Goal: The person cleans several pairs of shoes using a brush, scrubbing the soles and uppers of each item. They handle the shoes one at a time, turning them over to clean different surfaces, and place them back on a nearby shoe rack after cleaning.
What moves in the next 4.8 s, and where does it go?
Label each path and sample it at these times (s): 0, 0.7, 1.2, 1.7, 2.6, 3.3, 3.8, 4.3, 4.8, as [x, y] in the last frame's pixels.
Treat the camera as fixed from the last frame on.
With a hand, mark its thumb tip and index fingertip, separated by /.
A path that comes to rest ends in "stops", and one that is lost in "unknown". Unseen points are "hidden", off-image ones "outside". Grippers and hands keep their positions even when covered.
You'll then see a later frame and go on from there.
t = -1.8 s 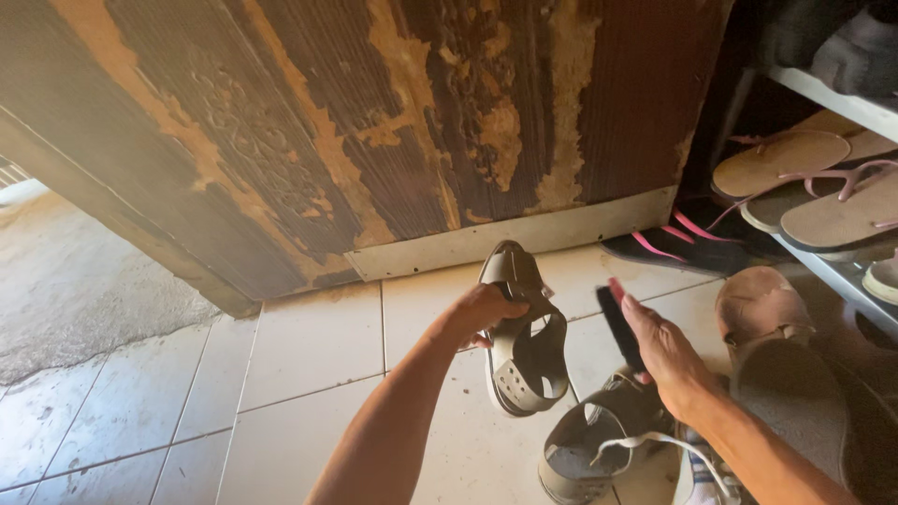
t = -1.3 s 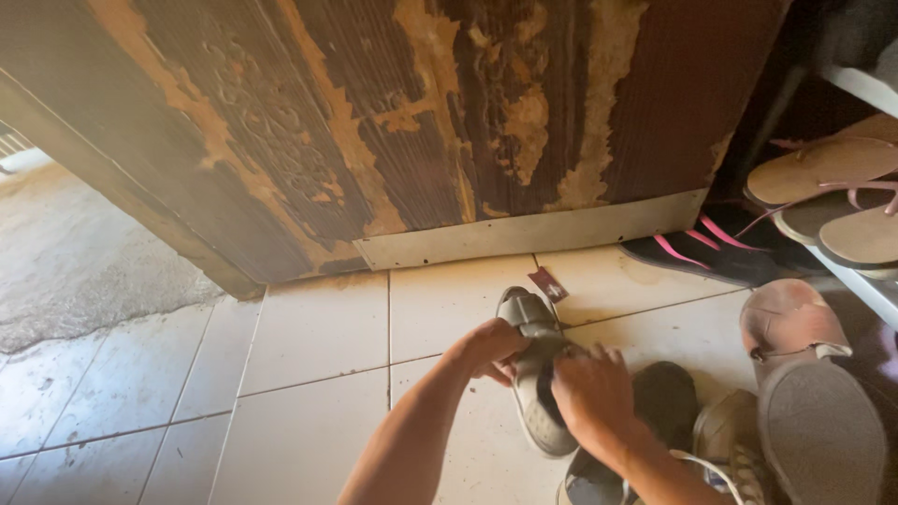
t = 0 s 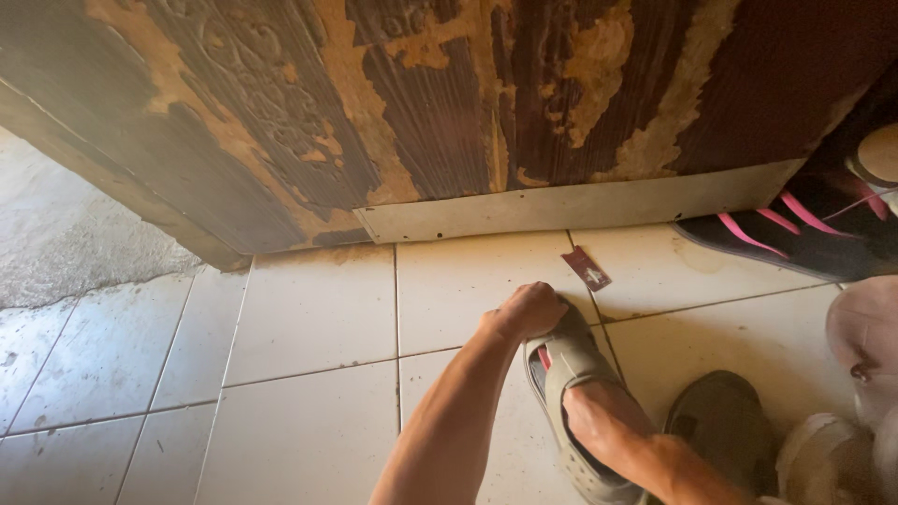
olive rubber sandal: [575, 376] [563, 381] [584, 396] [594, 390] [585, 400] [565, 404] [553, 408] [608, 355] [620, 305]
red shoe brush with black bristles: [543, 359] [534, 360] [661, 350] [592, 278] [579, 354] [698, 296] [727, 317] [814, 239] [687, 228]
left hand: [552, 313]/[547, 315] [569, 313]/[562, 299] [578, 348]/[554, 301] [576, 385]/[530, 304] [565, 381]/[521, 288] [556, 342]/[506, 280] [577, 334]/[542, 325] [620, 259]/[620, 282] [630, 151]/[623, 203]
right hand: [575, 421]/[568, 412] [574, 439]/[566, 421] [665, 366]/[640, 356] [636, 300]/[609, 275] [635, 313]/[592, 292] [716, 307]/[701, 293] [740, 333]/[725, 306] [758, 316]/[806, 252] [738, 331]/[785, 273]

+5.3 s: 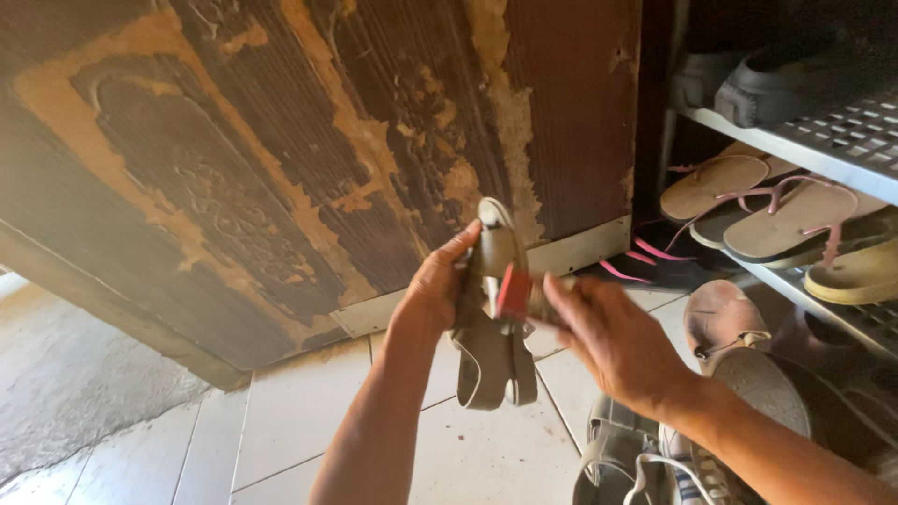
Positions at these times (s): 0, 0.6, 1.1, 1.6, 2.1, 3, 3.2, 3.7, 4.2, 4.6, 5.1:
olive rubber sandal: [492, 309] [529, 299] [530, 296] [523, 303] [533, 300] [487, 330] [495, 345] [504, 345] [506, 364] [586, 334] [537, 362]
red shoe brush with black bristles: [519, 297] [503, 360] [500, 396] [522, 459] [522, 477] [624, 352] [577, 293] [572, 271] [613, 315] [636, 360] [595, 338]
left hand: [471, 222]/[496, 246] [516, 252]/[511, 238] [521, 256]/[514, 236] [513, 263]/[499, 242] [466, 210]/[509, 238] [495, 285]/[500, 272] [499, 291]/[502, 278] [499, 296]/[505, 282] [508, 337]/[516, 292] [578, 419]/[618, 327] [518, 310]/[527, 301]
right hand: [569, 360]/[550, 312] [554, 378]/[544, 330] [549, 412]/[517, 374] [543, 441]/[524, 408] [545, 480]/[504, 444] [623, 370]/[617, 313] [613, 346]/[607, 295] [592, 326]/[593, 274] [633, 333]/[617, 331] [604, 359]/[597, 359] [566, 366]/[588, 343]

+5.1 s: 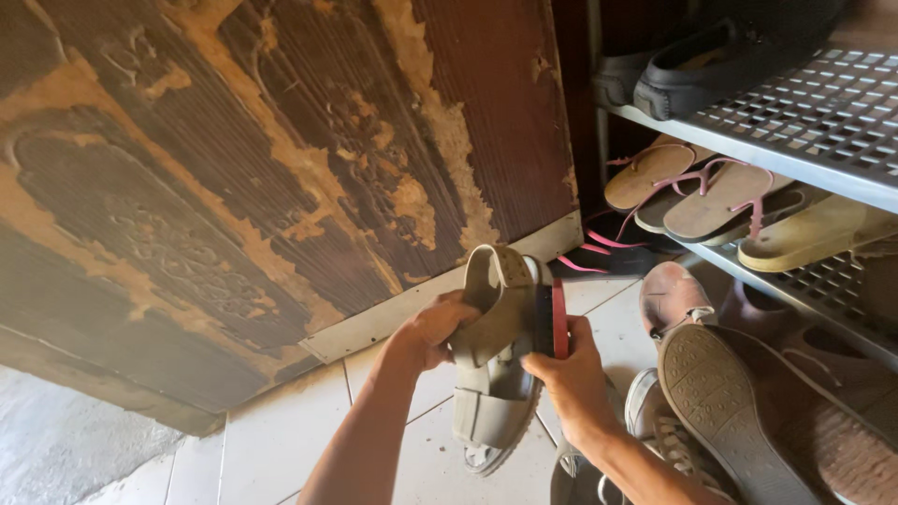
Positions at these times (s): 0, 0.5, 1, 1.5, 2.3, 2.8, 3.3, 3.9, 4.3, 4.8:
olive rubber sandal: [500, 353] [470, 353] [446, 340] [419, 289] [460, 319] [464, 323] [468, 327] [459, 339] [430, 340] [462, 366]
red shoe brush with black bristles: [551, 321] [465, 392] [457, 472] [487, 454] [474, 345] [483, 348] [479, 365] [488, 362] [535, 382] [478, 393]
left hand: [477, 307]/[486, 297] [442, 306]/[445, 297] [420, 298]/[429, 291] [386, 242]/[404, 239] [432, 266]/[435, 263] [440, 261]/[440, 257] [445, 272]/[447, 264] [441, 282]/[443, 277] [405, 284]/[404, 280] [445, 302]/[444, 297]
right hand: [528, 353]/[546, 328] [484, 404]/[498, 397] [465, 443]/[448, 416] [482, 449]/[452, 428] [507, 372]/[481, 335] [497, 376]/[470, 346] [502, 393]/[464, 368] [512, 391]/[487, 364] [563, 419]/[540, 386] [499, 419]/[477, 381]

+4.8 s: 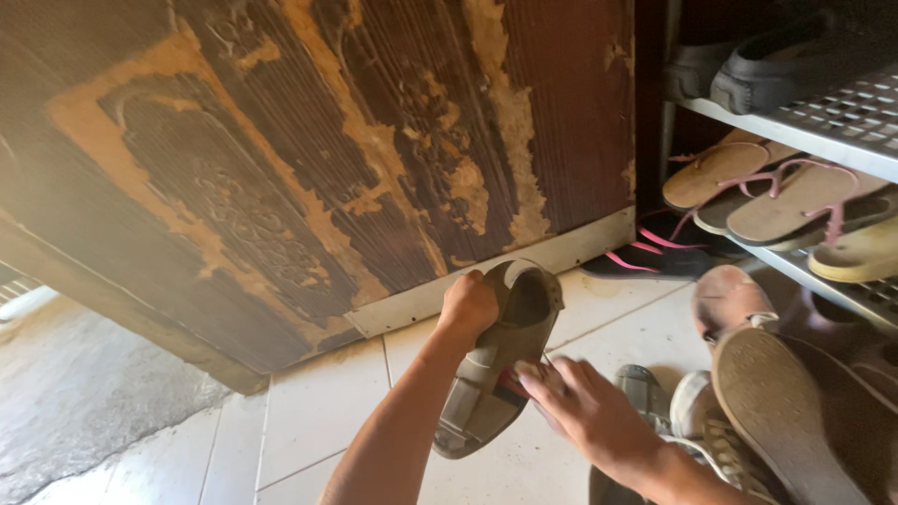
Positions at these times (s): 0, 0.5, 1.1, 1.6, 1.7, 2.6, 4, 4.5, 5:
olive rubber sandal: [498, 356] [472, 328] [501, 343] [504, 342] [508, 346] [503, 345] [515, 335] [496, 287] [479, 284]
red shoe brush with black bristles: [522, 382] [601, 333] [609, 307] [616, 313] [624, 318] [550, 356] [609, 238] [536, 382] [569, 352]
left hand: [487, 292]/[486, 287] [486, 287]/[485, 276] [528, 301]/[527, 297] [545, 297]/[539, 296] [549, 298]/[543, 297] [541, 314]/[534, 317] [490, 279]/[502, 280] [460, 243]/[471, 238] [427, 263]/[436, 253]
right hand: [541, 410]/[523, 369] [621, 373]/[621, 328] [621, 337]/[607, 289] [639, 311]/[620, 294] [647, 311]/[626, 294] [578, 351]/[579, 340] [643, 203]/[589, 206] [557, 402]/[533, 379] [564, 386]/[584, 356]

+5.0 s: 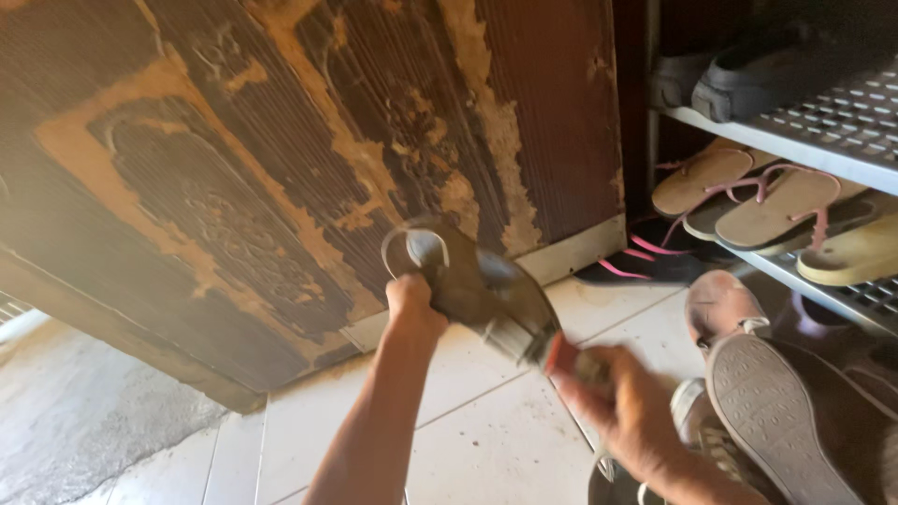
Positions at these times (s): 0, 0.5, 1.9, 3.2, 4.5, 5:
olive rubber sandal: [474, 292] [541, 345] [487, 352] [550, 288] [787, 151] [810, 142]
red shoe brush with black bristles: [564, 359] [565, 307] [579, 313] [639, 300] outside outside
left hand: [423, 273]/[431, 262] [499, 290]/[485, 294] [455, 317]/[467, 322] [531, 264]/[552, 249] [880, 174]/[861, 78] [897, 143]/[863, 95]
right hand: [559, 393]/[579, 363] [557, 284]/[556, 295] [581, 329]/[572, 292] [644, 279]/[633, 281] outside outside

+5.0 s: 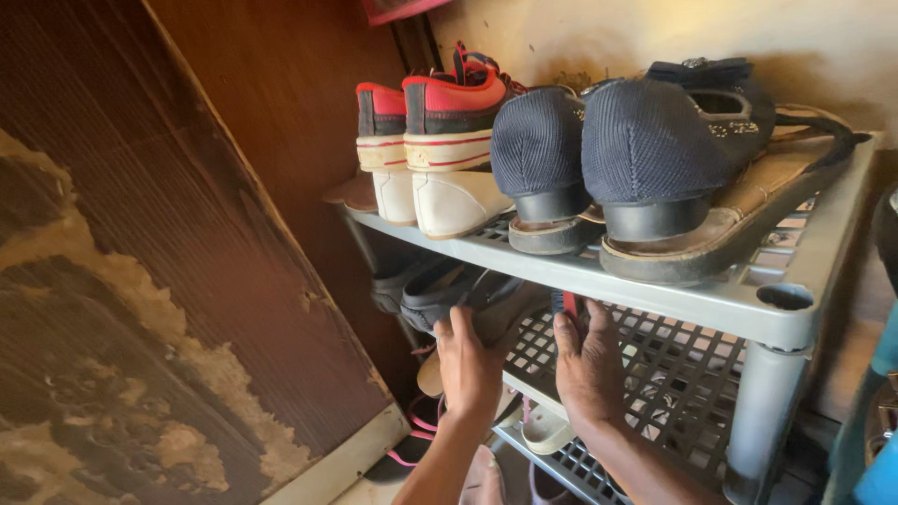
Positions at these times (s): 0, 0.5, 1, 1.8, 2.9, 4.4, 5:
olive rubber sandal: [502, 309] [500, 304] [506, 297] [516, 266] [516, 266] hidden hidden
red shoe brush with black bristles: [567, 306] [562, 308] [564, 307] [517, 316] outside outside outside
left hand: [501, 344]/[466, 314] [513, 335]/[467, 300] [506, 336]/[469, 302] outside outside outside outside
right hand: [559, 317]/[581, 295] [553, 320]/[576, 302] [554, 318]/[578, 300] [513, 335]/[532, 308] outside outside outside

